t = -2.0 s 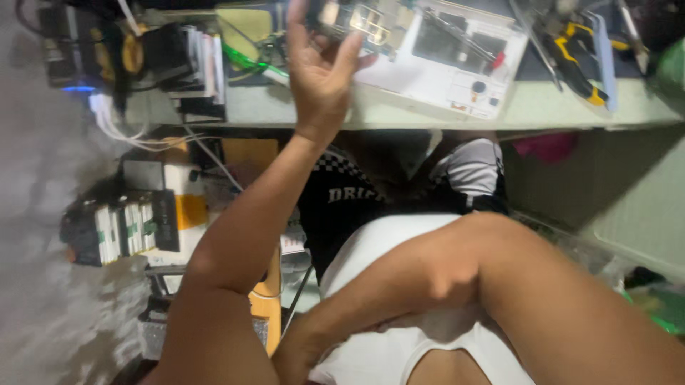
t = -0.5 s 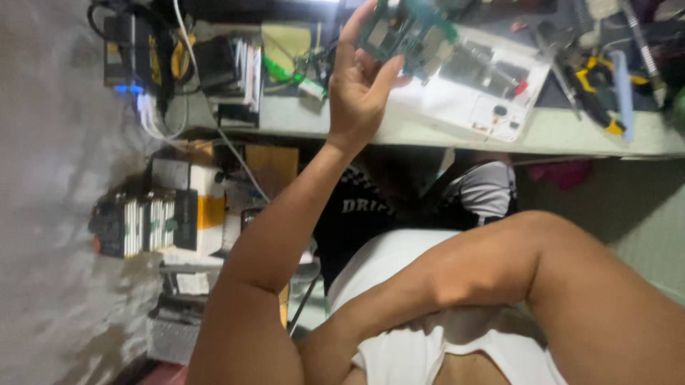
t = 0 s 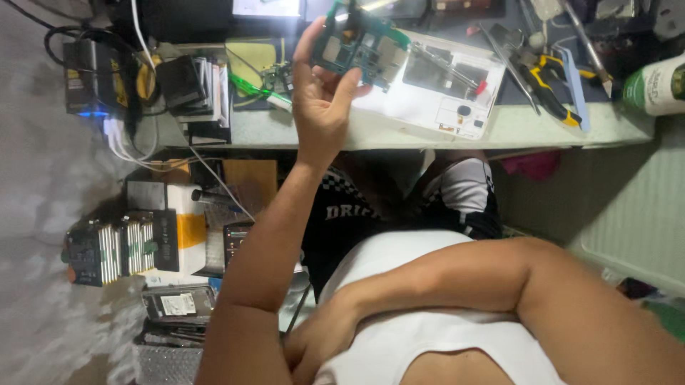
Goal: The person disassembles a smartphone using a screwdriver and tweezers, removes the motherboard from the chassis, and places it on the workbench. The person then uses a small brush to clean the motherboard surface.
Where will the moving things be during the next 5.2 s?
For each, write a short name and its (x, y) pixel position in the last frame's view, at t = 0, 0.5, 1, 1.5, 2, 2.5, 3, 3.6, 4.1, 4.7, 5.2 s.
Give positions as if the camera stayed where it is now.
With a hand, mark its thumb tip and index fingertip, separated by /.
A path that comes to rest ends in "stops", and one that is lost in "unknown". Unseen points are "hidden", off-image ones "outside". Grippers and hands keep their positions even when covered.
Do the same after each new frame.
blue-green phone motherboard: (362, 49) (379, 37) (405, 55) (409, 59) (400, 50) (403, 55) (399, 53) (402, 48) (406, 43) (429, 67) (434, 70)
yellow and black cutting pliers: (550, 80) (550, 80) (550, 80) (561, 46) (555, 49) (470, 89) (451, 90) (452, 101) (469, 96) (491, 61) (496, 66)
left hand: (359, 75)/(323, 28) (379, 66)/(324, 6) (394, 77)/(363, 26) (397, 81)/(365, 31) (387, 71)/(355, 28) (387, 70)/(355, 24) (364, 73)/(350, 23) (366, 70)/(353, 25) (375, 73)/(355, 29) (395, 95)/(410, 96) (404, 92)/(371, 28)
right hand: outside (499, 108)/(501, 105) (546, 98)/(555, 97) (566, 84)/(569, 82) (598, 59)/(561, 72) (463, 115)/(477, 74) (452, 119)/(466, 80) (451, 128)/(481, 135) (462, 126)/(492, 133) (488, 73)/(482, 53) (473, 92)/(492, 58)

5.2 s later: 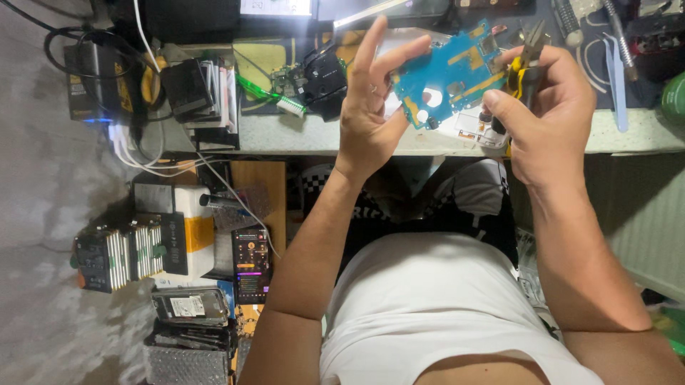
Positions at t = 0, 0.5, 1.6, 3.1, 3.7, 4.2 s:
blue-green phone motherboard: (449, 76) (432, 48) (420, 51) (424, 53) (428, 27) (424, 36)
yellow and black cutting pliers: (521, 77) (534, 82) (570, 55) (559, 70) stops
left hand: (416, 98)/(382, 33) (410, 86)/(415, 73) (376, 75)/(407, 60) (372, 77)/(401, 59) (398, 84)/(404, 55) (401, 92)/(406, 59)
right hand: (491, 98)/(513, 62) (523, 88)/(538, 60) (555, 92)/(576, 94) (366, 327)/(361, 330) (418, 78)/(418, 73) (417, 80)/(417, 66)

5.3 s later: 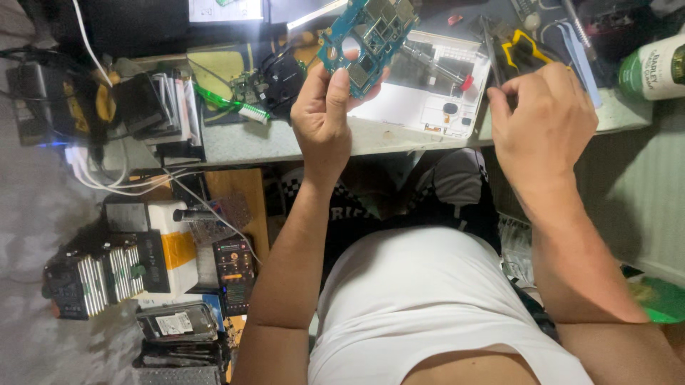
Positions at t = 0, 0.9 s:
blue-green phone motherboard: (369, 38) (385, 40)
slim metal pry tool: (496, 66) (461, 76)
left hand: (341, 75)/(354, 53) (356, 75)/(351, 40)
right hand: (494, 97)/(507, 101) (440, 71)/(457, 65)

